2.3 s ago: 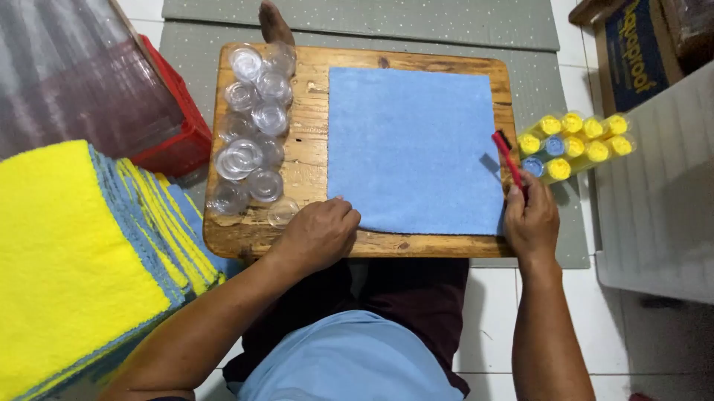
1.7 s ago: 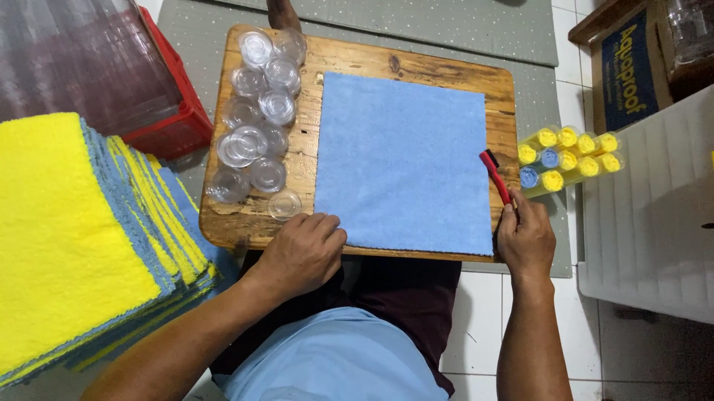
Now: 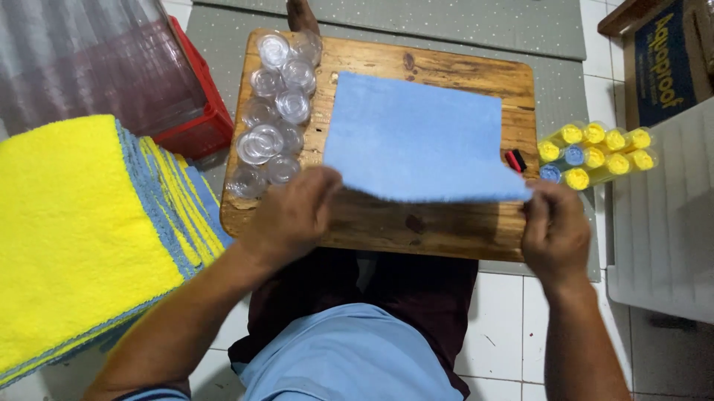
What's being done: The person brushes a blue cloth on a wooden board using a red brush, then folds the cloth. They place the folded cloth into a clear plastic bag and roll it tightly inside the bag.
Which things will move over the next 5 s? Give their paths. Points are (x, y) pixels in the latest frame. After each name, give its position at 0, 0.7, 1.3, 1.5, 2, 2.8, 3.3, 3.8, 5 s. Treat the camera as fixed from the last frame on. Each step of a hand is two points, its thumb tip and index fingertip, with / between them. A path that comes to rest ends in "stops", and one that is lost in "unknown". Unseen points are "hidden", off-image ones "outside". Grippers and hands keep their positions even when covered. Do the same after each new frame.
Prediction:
blue cloth: (417, 143) (472, 170) (420, 160) (422, 148) (423, 137) stops
red brush: (523, 180) (523, 180) (523, 180) (523, 180) (533, 196) (467, 206) (383, 212) (526, 221) (368, 206)
left hand: (329, 193)/(337, 180) (348, 50)/(356, 42) (349, 57)/(353, 57) (386, 44)/(358, 44) (374, 187)/(366, 180) (346, 217)/(345, 210) (362, 246)/(349, 208) (377, 260)/(360, 210) (392, 271)/(381, 222)
right hand: (537, 199)/(535, 190) outside/(689, 112) (508, 80)/(508, 79) (508, 65)/(506, 64) (506, 151)/(513, 138) (479, 228)/(478, 222) (404, 245)/(390, 224) (525, 254)/(531, 231) (398, 220)/(380, 206)

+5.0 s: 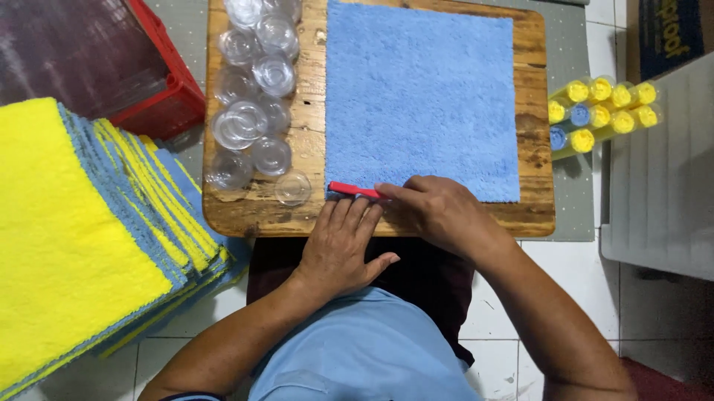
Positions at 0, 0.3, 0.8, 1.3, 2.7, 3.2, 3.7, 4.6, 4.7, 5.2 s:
red brush: (366, 193) (385, 186) (533, 171) (367, 153) outside (394, 165) outside (410, 2) outside (407, 148)
left hand: (395, 257)/(380, 206) (397, 257)/(381, 202) (400, 253)/(378, 198) (395, 253)/(379, 199) (399, 249)/(382, 198) (406, 242)/(384, 186) (407, 246)/(383, 188) (414, 242)/(391, 187) (414, 242)/(391, 188) (356, 194)/(355, 170)
right hand: (399, 204)/(379, 189) (411, 208)/(402, 188) (543, 202)/(542, 176) (398, 161)/(385, 157) (415, 4)/(415, 8) (424, 171)/(402, 157) outside (440, 14)/(427, 0) (435, 0)/outside (434, 178)/(425, 156)

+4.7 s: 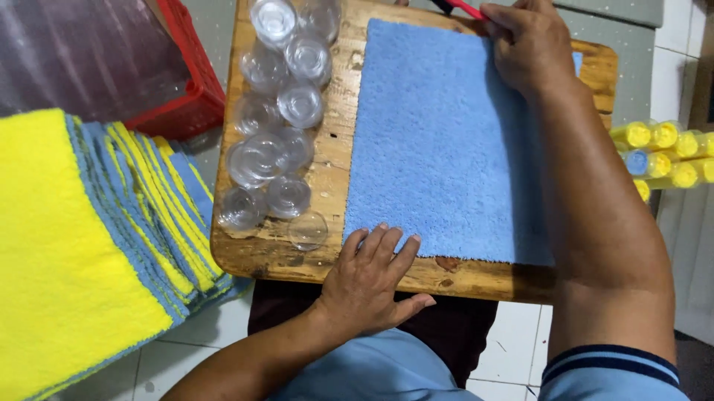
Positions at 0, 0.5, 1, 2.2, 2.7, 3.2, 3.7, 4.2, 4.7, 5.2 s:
red brush: (469, 9) (439, 201) (508, 241) (501, 218) (552, 241) (426, 203) (585, 229) (479, 201) (509, 202) (555, 210)
left hand: (434, 304)/(415, 239) (375, 237)/(377, 214) (369, 240)/(373, 207) (392, 226)/(395, 201) (389, 232)/(390, 200) (395, 215)/(392, 192) (396, 216)/(393, 191) (399, 196)/(393, 177) (412, 184)/(398, 168) (407, 185)/(399, 167)
right hand: (491, 24)/(484, 5) (465, 240)/(459, 213) (518, 283)/(507, 251) (501, 264)/(503, 234) (559, 282)/(552, 249) (447, 251)/(431, 217) (582, 271)/(587, 238) (492, 250)/(473, 214) (510, 252)/(504, 214) (559, 255)/(552, 222)

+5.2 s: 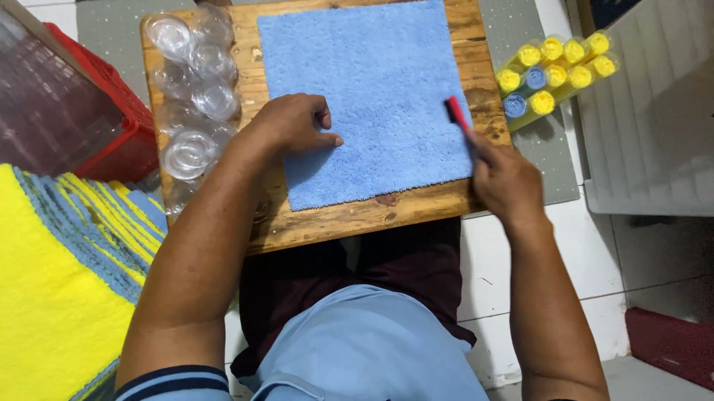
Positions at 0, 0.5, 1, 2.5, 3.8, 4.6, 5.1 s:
red brush: (464, 125) (352, 120) (476, 101) (478, 98) (379, 90) (383, 83) (415, 64)
left hand: (335, 141)/(325, 129) (334, 131)/(322, 120) (332, 130)/(322, 119) (335, 116)/(320, 106) (329, 113)/(319, 105) (331, 94)/(317, 91) (331, 97)/(318, 77)
right hand: (480, 161)/(466, 136) (380, 155)/(355, 133) (489, 143)/(481, 110) (490, 129)/(480, 105) (402, 126)/(382, 106) (403, 109)/(386, 92) (433, 100)/(418, 75)

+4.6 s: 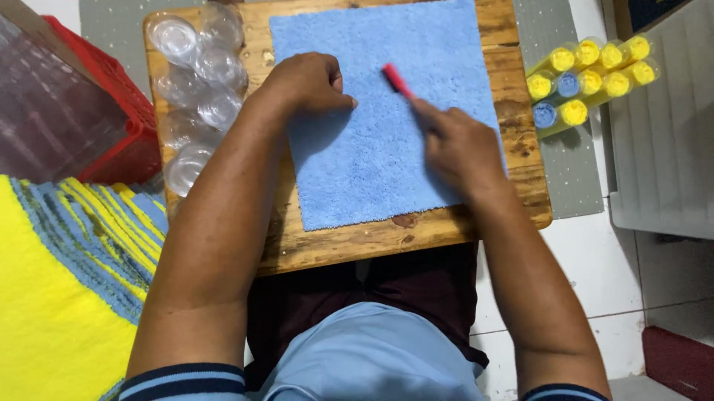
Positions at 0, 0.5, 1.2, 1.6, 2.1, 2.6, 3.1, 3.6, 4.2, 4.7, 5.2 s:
red brush: (406, 91) (443, 72) (493, 64) (385, 84) (424, 64) (474, 72) (359, 68) (494, 41) (475, 58) (363, 63) (471, 25)
left hand: (349, 103)/(334, 100) (348, 106)/(335, 84) (348, 109)/(338, 54) (353, 110)/(336, 36) (354, 110)/(337, 36) (352, 108)/(336, 34) (352, 112)/(334, 33) stops
right hand: (426, 121)/(408, 101) (461, 113)/(445, 84) (503, 103)/(497, 71) (403, 110)/(389, 95) (442, 103)/(430, 74) (492, 105)/(476, 75) (386, 107)/(367, 75) (504, 81)/(496, 50) (492, 92)/(478, 61) (390, 97)/(371, 69) (486, 64)/(476, 30)

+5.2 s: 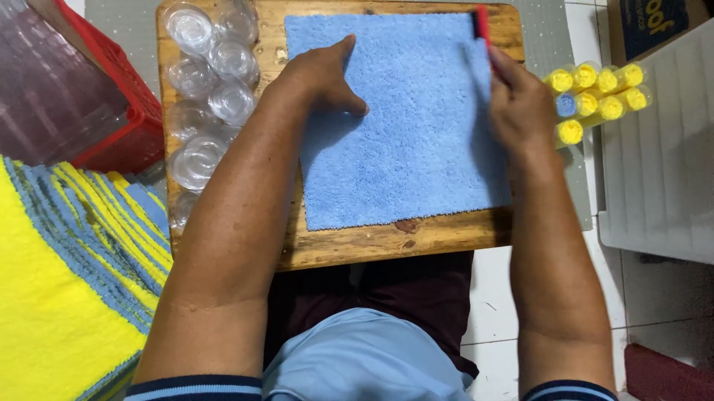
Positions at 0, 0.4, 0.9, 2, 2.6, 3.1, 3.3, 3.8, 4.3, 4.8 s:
blue cloth: (397, 117) (397, 117) (397, 117) (397, 117) (396, 117) (392, 158) (390, 165) (390, 155) (390, 109) (388, 114)
red brush: (486, 39) (415, 53) (403, 38) (524, 130) (521, 160) stops
left hand: (363, 113)/(349, 32) (363, 114)/(350, 31) (364, 112)/(343, 25) (367, 133)/(369, 97) (322, 223)/(324, 219) (326, 272)/(321, 263) (323, 278)/(319, 270) (322, 254)/(309, 251) (286, 75)/(299, 71) (303, 83)/(307, 69)
right hand: (498, 77)/(490, 44) (430, 76)/(415, 58) (411, 70)/(408, 45) (527, 159)/(535, 130) (489, 209)/(487, 199) (486, 244)/(481, 241) (474, 261)/(476, 249) (502, 231)/(495, 231) (491, 63)/(485, 52) (471, 67)/(475, 70)

